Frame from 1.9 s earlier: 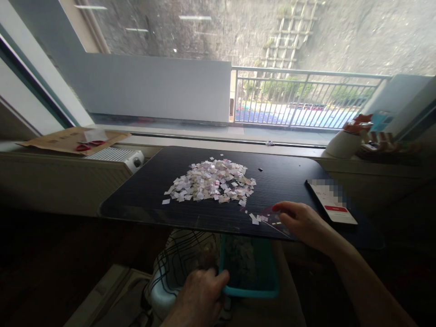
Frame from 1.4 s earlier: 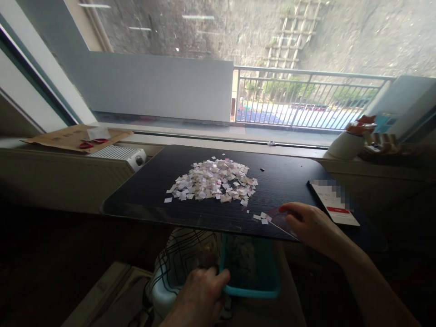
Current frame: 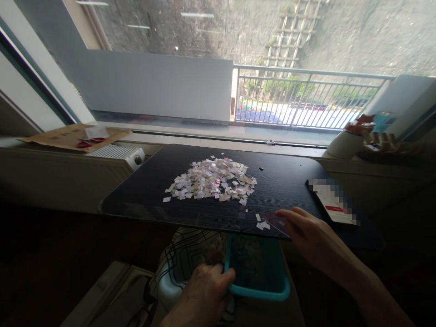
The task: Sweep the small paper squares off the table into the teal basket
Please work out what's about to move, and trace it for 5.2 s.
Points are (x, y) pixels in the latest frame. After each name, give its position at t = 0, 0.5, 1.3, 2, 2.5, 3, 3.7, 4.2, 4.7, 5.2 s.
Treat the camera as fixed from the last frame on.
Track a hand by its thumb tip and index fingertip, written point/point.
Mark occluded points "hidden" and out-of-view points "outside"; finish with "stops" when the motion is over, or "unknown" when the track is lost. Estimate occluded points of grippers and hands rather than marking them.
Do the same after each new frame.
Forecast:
clear pink plastic scraper: (276, 223) (275, 224) (254, 208) (236, 220) (227, 228) (233, 200) (229, 204) (232, 205) (209, 239) (225, 202)
left hand: (217, 294)/(228, 289) (216, 296)/(227, 289) (220, 298)/(227, 291) (218, 299)/(227, 290) (217, 299)/(227, 290) (217, 301)/(225, 289) (214, 302)/(225, 290) stops
right hand: (285, 219)/(274, 212) (288, 231)/(273, 226) (261, 211)/(251, 207) (245, 222)/(235, 218) (237, 231)/(226, 229) (239, 203)/(231, 200) (235, 202)/(228, 201) (236, 205)/(229, 203) (225, 236)/(214, 238) (237, 202)/(229, 201)

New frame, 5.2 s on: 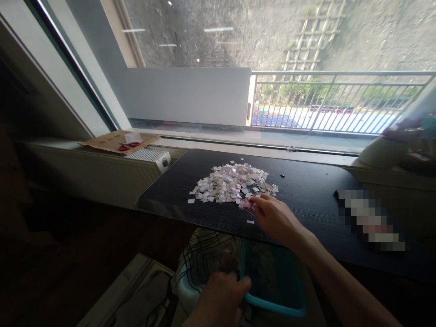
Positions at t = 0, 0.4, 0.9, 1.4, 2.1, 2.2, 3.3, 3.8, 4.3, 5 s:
clear pink plastic scraper: (248, 206) (261, 212) (261, 211) (260, 214) (267, 214) (271, 226) (258, 218) (253, 223) (265, 216) (262, 211)
right hand: (260, 208)/(251, 206) (270, 212)/(260, 208) (268, 211)/(258, 207) (269, 213)/(259, 211) (279, 215)/(268, 212) (284, 224)/(272, 223) (272, 222)/(259, 219) (264, 228)/(253, 224) (275, 217)/(266, 214) (266, 215)/(259, 213)

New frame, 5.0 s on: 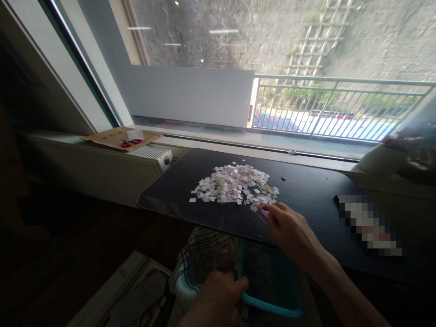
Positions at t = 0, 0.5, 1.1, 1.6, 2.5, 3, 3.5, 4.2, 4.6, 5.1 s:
clear pink plastic scraper: (262, 213) (271, 223) (257, 222) (253, 222) (250, 226) (271, 225) (271, 229) (280, 227) (278, 223) (273, 219)
right hand: (266, 217)/(259, 215) (279, 220)/(270, 217) (265, 222)/(255, 220) (264, 221)/(254, 217) (259, 228)/(250, 229) (283, 227)/(272, 224) (278, 225)/(269, 226) (295, 230)/(280, 227) (290, 224)/(277, 222) (284, 219)/(272, 217)

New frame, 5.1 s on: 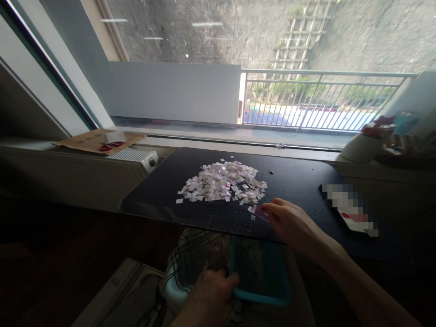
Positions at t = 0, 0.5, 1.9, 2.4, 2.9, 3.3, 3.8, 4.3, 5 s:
clear pink plastic scraper: (261, 213) (248, 223) (268, 234) (264, 206) (269, 215) (268, 223) (270, 221) (263, 209) (228, 232)
right hand: (271, 213)/(261, 211) (259, 226)/(250, 227) (283, 238)/(267, 238) (275, 207)/(263, 207) (280, 216)/(269, 218) (280, 222)/(267, 223) (280, 219)/(268, 220) (272, 210)/(262, 210) (244, 240)/(234, 241)

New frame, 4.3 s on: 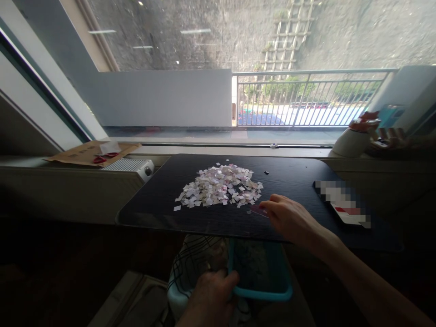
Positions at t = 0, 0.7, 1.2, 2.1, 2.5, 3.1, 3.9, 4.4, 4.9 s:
clear pink plastic scraper: (260, 211) (226, 236) (257, 205) (268, 214) (256, 210) (251, 216) (229, 239) (262, 207) (270, 219)
right hand: (268, 211)/(259, 211) (242, 243)/(233, 245) (266, 205)/(256, 203) (277, 214)/(267, 213) (260, 212)/(255, 215) (260, 214)/(254, 216) (241, 235)/(236, 241) (271, 212)/(263, 210) (275, 213)/(268, 215)

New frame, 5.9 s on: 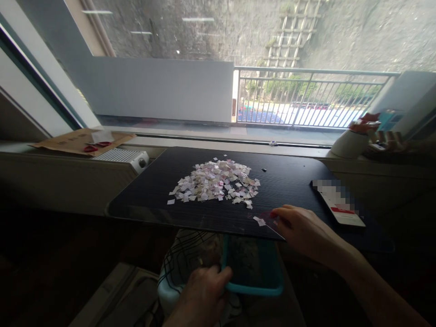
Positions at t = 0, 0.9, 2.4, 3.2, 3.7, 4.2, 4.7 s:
clear pink plastic scraper: (274, 224) (266, 231) (259, 208) (263, 213) (273, 203) (272, 215) (268, 213)
right hand: (277, 218)/(269, 220) (283, 238)/(269, 238) (269, 206)/(260, 204) (273, 207)/(264, 203) (282, 198)/(275, 197) (278, 203)/(268, 202) (275, 207)/(265, 205)

